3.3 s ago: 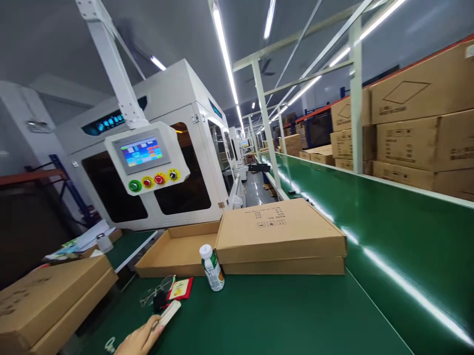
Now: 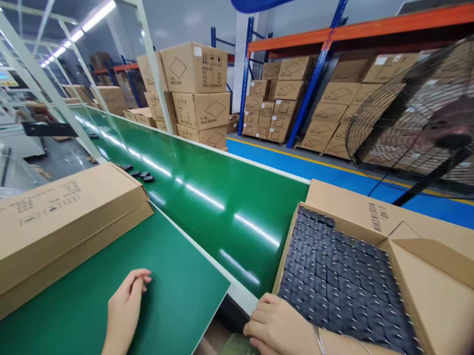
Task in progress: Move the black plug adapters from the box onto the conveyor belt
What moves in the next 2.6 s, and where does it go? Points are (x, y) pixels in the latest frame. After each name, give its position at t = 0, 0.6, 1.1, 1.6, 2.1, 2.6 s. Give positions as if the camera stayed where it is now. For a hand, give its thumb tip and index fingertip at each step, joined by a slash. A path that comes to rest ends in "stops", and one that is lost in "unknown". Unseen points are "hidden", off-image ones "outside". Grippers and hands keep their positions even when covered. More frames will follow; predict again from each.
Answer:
right hand: (256, 341)/(250, 341) (302, 228)/(294, 228) (325, 216)/(322, 218) (329, 220)/(322, 221) (324, 218)/(322, 220) (317, 215)/(321, 216)

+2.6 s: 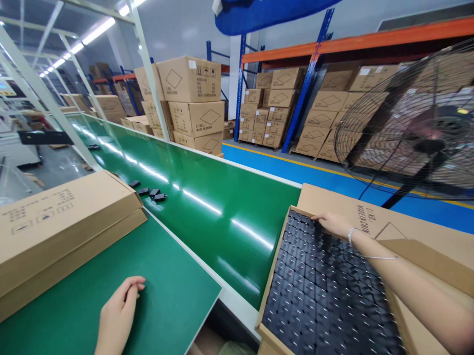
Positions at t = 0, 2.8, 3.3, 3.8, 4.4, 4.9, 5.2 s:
row of black plug adapters: (153, 194) (164, 209) (165, 212) (167, 217) (168, 269) stops
black plug adapter: hidden (129, 193) (129, 193) (129, 193) (129, 193) (150, 210) (159, 228)
right hand: (308, 218)/(313, 220) (173, 219)/(173, 215) unknown

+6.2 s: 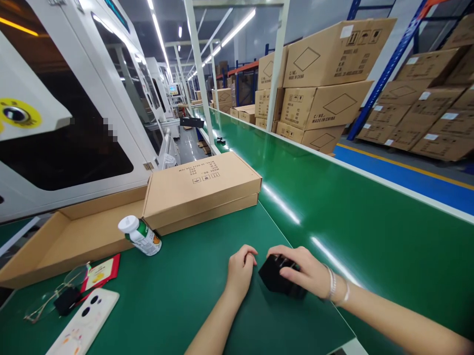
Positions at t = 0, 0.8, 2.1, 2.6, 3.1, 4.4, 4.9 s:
row of black plug adapters: (280, 275) outside outside outside outside outside outside
left hand: (248, 256)/(258, 261) (248, 256)/(251, 257) (250, 259)/(247, 259) (254, 261)/(250, 260) (252, 261)/(248, 261) (255, 265)/(250, 262) (256, 265)/(251, 262)
right hand: (278, 272)/(265, 265) outside outside outside outside outside outside

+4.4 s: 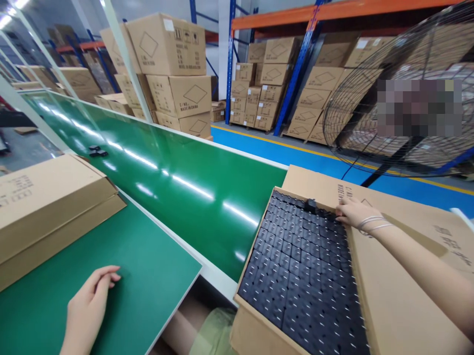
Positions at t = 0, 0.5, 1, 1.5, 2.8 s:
right hand: (333, 216)/(339, 215) (318, 213)/(321, 212) (320, 208)/(323, 210) (328, 213)/(320, 206) (326, 209)/(325, 206)

